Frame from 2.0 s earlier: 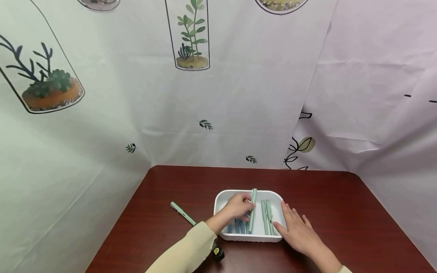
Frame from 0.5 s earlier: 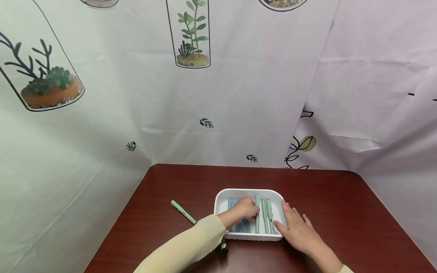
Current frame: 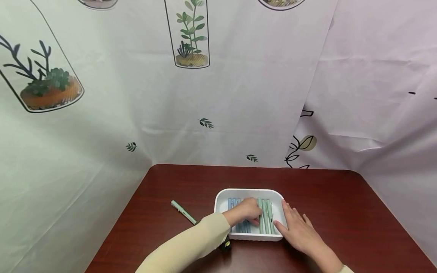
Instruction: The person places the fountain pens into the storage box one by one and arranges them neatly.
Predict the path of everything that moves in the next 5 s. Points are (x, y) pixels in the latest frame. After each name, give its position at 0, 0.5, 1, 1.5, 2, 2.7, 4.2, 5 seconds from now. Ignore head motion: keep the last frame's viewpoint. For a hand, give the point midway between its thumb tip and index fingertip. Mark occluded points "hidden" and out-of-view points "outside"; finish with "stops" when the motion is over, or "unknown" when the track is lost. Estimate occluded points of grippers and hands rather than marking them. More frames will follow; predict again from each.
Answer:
left hand: (257, 217) (253, 212) (243, 205) (233, 202) (215, 203) (201, 198) (183, 221) (185, 219)

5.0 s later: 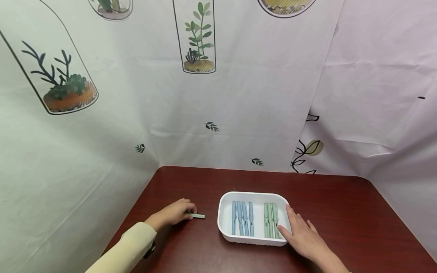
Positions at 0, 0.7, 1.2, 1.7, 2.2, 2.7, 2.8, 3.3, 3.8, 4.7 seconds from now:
light green fountain pen: (188, 215) (188, 210) (183, 211) (178, 211) (180, 211) (183, 208) (185, 208) (198, 206) (209, 208) (227, 207)
left hand: (190, 220) (185, 212) (177, 209) (179, 208) (181, 206) (184, 204) (187, 202) (198, 199) (208, 201) (226, 200)

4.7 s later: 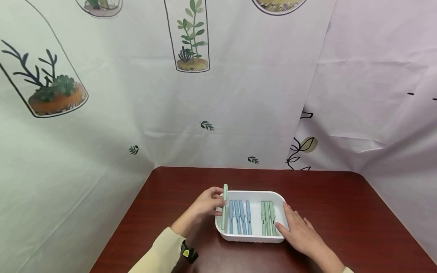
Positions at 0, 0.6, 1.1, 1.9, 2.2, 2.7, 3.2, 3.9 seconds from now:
light green fountain pen: (225, 207) (237, 211) (246, 211) (256, 214) (258, 216) (259, 218) stops
left hand: (223, 200) (235, 203) (244, 205) (254, 209) (256, 211) (255, 211) (254, 211) (244, 206)

